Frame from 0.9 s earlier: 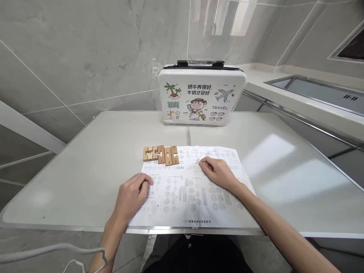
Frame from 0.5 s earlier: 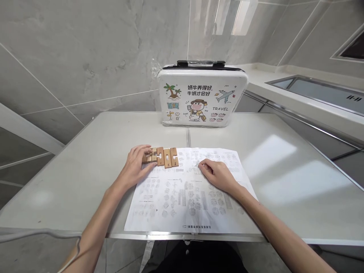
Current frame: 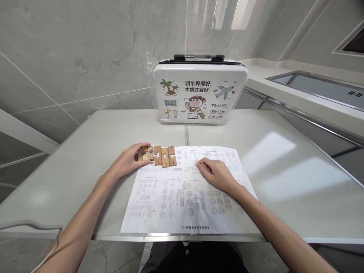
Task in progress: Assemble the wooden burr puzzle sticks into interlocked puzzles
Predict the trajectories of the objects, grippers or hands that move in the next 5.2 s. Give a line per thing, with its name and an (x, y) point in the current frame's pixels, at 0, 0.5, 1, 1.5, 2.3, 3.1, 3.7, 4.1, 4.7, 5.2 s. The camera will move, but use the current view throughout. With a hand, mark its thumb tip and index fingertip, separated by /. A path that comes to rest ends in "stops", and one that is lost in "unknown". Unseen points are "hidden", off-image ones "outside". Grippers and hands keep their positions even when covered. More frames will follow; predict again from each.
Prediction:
small light wooden burr puzzle pieces: (146, 154) (185, 168) (195, 171) (194, 172) (194, 163) (190, 163) (187, 158) (194, 164) (197, 169) (198, 169)
left hand: (153, 161)/(150, 145) (192, 180)/(192, 158) (203, 186)/(202, 161) (196, 186)/(191, 162) (201, 178)/(192, 155) (199, 172)/(189, 153) (196, 168)/(185, 149) (201, 178)/(192, 155) (205, 188)/(200, 161) (205, 186)/(199, 160)
right hand: (199, 165)/(199, 170) (202, 160)/(202, 166) (204, 159)/(204, 164) (197, 186)/(202, 176) (200, 167)/(200, 164) (198, 167)/(201, 163) (196, 175)/(197, 171) (204, 168)/(203, 162) (203, 172)/(203, 164) (203, 168)/(200, 165)

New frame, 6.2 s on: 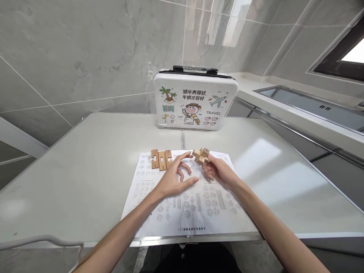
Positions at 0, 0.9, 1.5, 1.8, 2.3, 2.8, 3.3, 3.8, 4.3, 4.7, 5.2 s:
small light wooden burr puzzle pieces: (201, 156) (219, 151) stops
flat wooden stick with C-shaped notch: (155, 159) (155, 159) (155, 159) (156, 160) (159, 162) (161, 161) (167, 163) (177, 167) (174, 164) (168, 160) (170, 154)
flat wooden stick with oval slot: (162, 161) (162, 161) (162, 161) (162, 161) (162, 161) (164, 160) (169, 163) (181, 171) (181, 173) stops
flat wooden stick with C-shaped notch: (169, 159) (169, 159) (169, 159) (167, 160) (169, 159) (171, 158) (178, 157) (192, 162) (188, 164) (186, 157) (188, 138)
left hand: (198, 179)/(192, 153) (196, 176)/(195, 163) (188, 170)/(188, 165) (178, 170)/(169, 149) (172, 169)/(168, 150) (173, 168)/(169, 151) (179, 172)/(174, 150) (188, 192)/(187, 156) (177, 190)/(180, 159) (174, 184)/(175, 157) (182, 191)/(187, 162)
right hand: (207, 154)/(204, 167) (219, 151)/(220, 152) (203, 159)/(205, 163) (200, 162)/(201, 167) (198, 163)/(200, 170) (198, 162)/(200, 169) (197, 162)/(198, 170) (190, 180)/(191, 175) (191, 187)/(190, 180) (192, 183)/(191, 177) (191, 165)/(195, 165)

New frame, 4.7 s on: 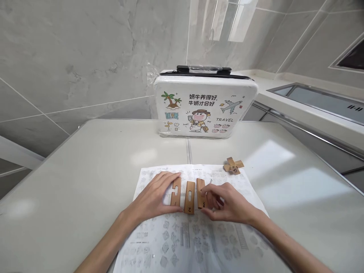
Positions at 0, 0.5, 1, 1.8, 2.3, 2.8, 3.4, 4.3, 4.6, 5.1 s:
flat wooden stick with C-shaped notch: (176, 192) (178, 191) (178, 191) (178, 191) (178, 191) (178, 191) (178, 191) (178, 191) (178, 191) (181, 205)
flat wooden stick with oval slot: (189, 197) (190, 198) (175, 173) (186, 185) (188, 188) (193, 195) (197, 204) (184, 188) (170, 174) (181, 183)
flat wooden stick with C-shaped notch: (201, 193) (205, 173) (201, 183) (201, 194) (203, 197) (201, 198) (200, 201) (191, 192) (177, 175) (186, 186)
left hand: (182, 211)/(182, 175) (193, 222)/(197, 183) (160, 170)/(178, 164) (179, 191)/(193, 178) (182, 200)/(197, 182) (191, 218)/(201, 184) (197, 237)/(202, 187) (183, 177)/(183, 190) (167, 167)/(170, 179) (181, 174)/(179, 188)
right hand: (205, 210)/(203, 202) (203, 189)/(208, 186) (207, 195)/(214, 195) (216, 212)/(216, 205) (218, 216)/(217, 209) (215, 219)/(215, 211) (215, 221)/(212, 213) (200, 211)/(193, 190) (197, 207)/(193, 200) (193, 208)/(184, 188)

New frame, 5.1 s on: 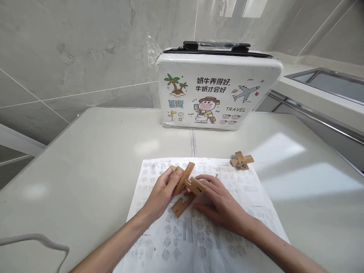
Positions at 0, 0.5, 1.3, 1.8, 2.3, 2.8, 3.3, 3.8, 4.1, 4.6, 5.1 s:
flat wooden stick with C-shaped notch: (184, 203) (199, 191) (207, 193) (201, 199) (193, 205) (189, 211) (188, 222) (206, 191) (220, 160) (224, 158) (227, 158)
flat wooden stick with oval slot: (184, 177) (181, 176) (185, 185) (190, 190) (189, 213) (192, 219) (191, 224) (205, 193) (220, 159) (223, 157) (226, 156)
flat wooden stick with C-shaped notch: (191, 184) (186, 186) (187, 205) (189, 213) (187, 219) (197, 217) (197, 227) (211, 187) (223, 159) (226, 158) (227, 157)
left hand: (185, 169)/(182, 182) (179, 166)/(179, 181) (186, 173)/(184, 191) (190, 177)/(187, 196) (192, 181)/(191, 198) (195, 187)/(195, 201) (197, 193)/(195, 207) (181, 171)/(193, 169) (178, 169)/(188, 168) (179, 169)/(186, 169) (180, 170)/(187, 172)
right hand: (196, 203)/(187, 183) (202, 192)/(195, 193) (212, 192)/(211, 192) (207, 197)/(205, 196) (203, 205)/(204, 204) (201, 211)/(205, 208) (201, 224)/(203, 221) (216, 201)/(214, 214) (221, 170)/(218, 174) (225, 166)/(224, 163) (228, 161)/(227, 157)

